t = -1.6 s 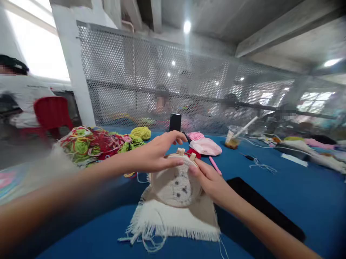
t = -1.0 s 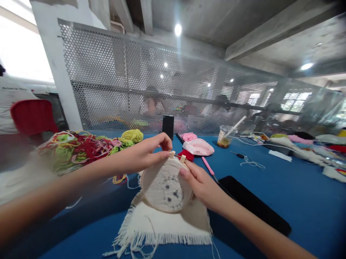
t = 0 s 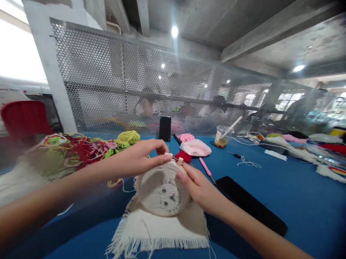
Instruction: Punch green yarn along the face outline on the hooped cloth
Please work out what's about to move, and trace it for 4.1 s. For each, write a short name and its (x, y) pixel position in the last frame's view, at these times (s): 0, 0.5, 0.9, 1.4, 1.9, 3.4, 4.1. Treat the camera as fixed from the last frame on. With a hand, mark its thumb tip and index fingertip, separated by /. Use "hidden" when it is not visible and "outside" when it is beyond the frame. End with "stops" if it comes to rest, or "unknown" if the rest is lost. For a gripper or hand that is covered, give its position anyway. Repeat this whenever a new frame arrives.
wooden embroidery hoop with white cloth: (163, 190) (163, 190) (160, 191) (159, 192) (159, 192) (159, 193) (155, 197)
right hand: (178, 173)/(169, 172) (178, 172)/(167, 165) (176, 171)/(166, 163) (175, 175)/(164, 165) (176, 175)/(165, 164) (176, 174)/(166, 167) (173, 175)/(162, 168)

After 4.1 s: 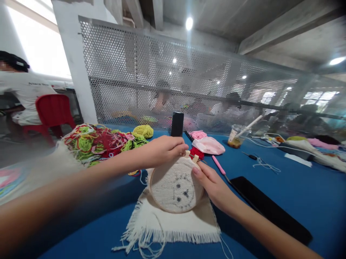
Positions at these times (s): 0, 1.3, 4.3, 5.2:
wooden embroidery hoop with white cloth: (177, 186) (173, 185) (172, 170) (174, 161)
left hand: (188, 149)/(184, 156) (185, 152)/(180, 158) (180, 146)/(179, 155) (179, 145)/(177, 150)
right hand: (194, 168)/(182, 160) (185, 133)/(185, 133) (178, 126)/(178, 125) (175, 121)/(175, 116)

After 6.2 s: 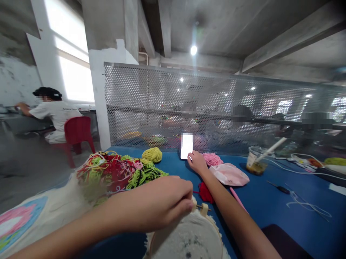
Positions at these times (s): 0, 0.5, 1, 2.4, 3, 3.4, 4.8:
wooden embroidery hoop with white cloth: (186, 239) (188, 239) (188, 242) (187, 242) (187, 241) (187, 248) outside
left hand: (196, 204)/(187, 212) (197, 202)/(192, 208) (197, 206)/(191, 209) (191, 198)/(188, 203) (192, 197)/(189, 203) (195, 203)/(190, 209) (198, 217)/(183, 216)
right hand: (188, 158)/(188, 154) (190, 157)/(191, 153) (193, 155)/(195, 151) (191, 159)/(191, 155) (192, 159)/(193, 155) (191, 155)/(192, 152) (217, 237)/(213, 251)

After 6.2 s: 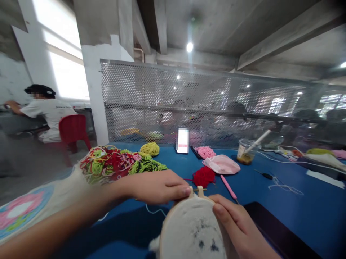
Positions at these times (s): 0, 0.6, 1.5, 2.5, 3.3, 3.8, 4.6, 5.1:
wooden embroidery hoop with white cloth: (194, 233) (196, 235) (196, 233) (178, 229) (197, 224) (197, 225) (201, 251) (201, 251)
left hand: (192, 190)/(178, 205) (193, 194)/(177, 216) (190, 196)/(177, 199) (188, 192)/(186, 188) outside/(193, 218) outside/(179, 229) (149, 232)/(157, 228) (140, 200)/(137, 201)
right hand: (213, 204)/(203, 213) (215, 206)/(200, 208) (213, 202)/(201, 203) (203, 199)/(196, 206) (208, 222)/(201, 193) (217, 246)/(211, 198) outside/(173, 221) unknown

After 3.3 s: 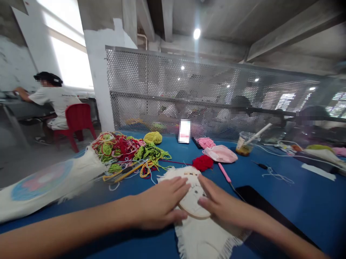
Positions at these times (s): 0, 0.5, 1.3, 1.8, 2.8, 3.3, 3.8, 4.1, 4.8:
wooden embroidery hoop with white cloth: (194, 197) (193, 199) (196, 215) stops
pink punch needle: (225, 173) (225, 173) (225, 173) (225, 173) (223, 172) (213, 156) (144, 185) (122, 183) (126, 190)
left hand: (184, 216)/(191, 190) (169, 235)/(179, 197) (154, 198)/(160, 197) (146, 175)/(143, 176) (158, 153)/(157, 156) (176, 195)/(177, 190) (155, 166)/(153, 177) (138, 165)/(134, 171) (140, 176)/(141, 182)
right hand: (203, 195)/(199, 173) (209, 212)/(207, 178) (186, 220)/(174, 191) unknown

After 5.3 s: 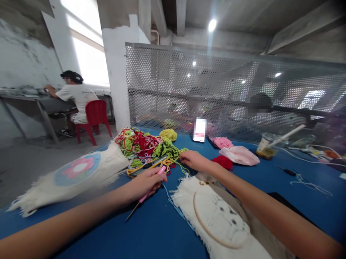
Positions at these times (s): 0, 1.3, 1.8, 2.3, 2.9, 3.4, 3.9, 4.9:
pink punch needle: (150, 187) hidden (155, 129) (173, 130) (205, 192) (212, 182) (202, 146) (210, 154)
tangled green yarn: (169, 150) hidden (162, 139) (169, 151) (172, 152) (178, 152) (181, 143) (175, 151)

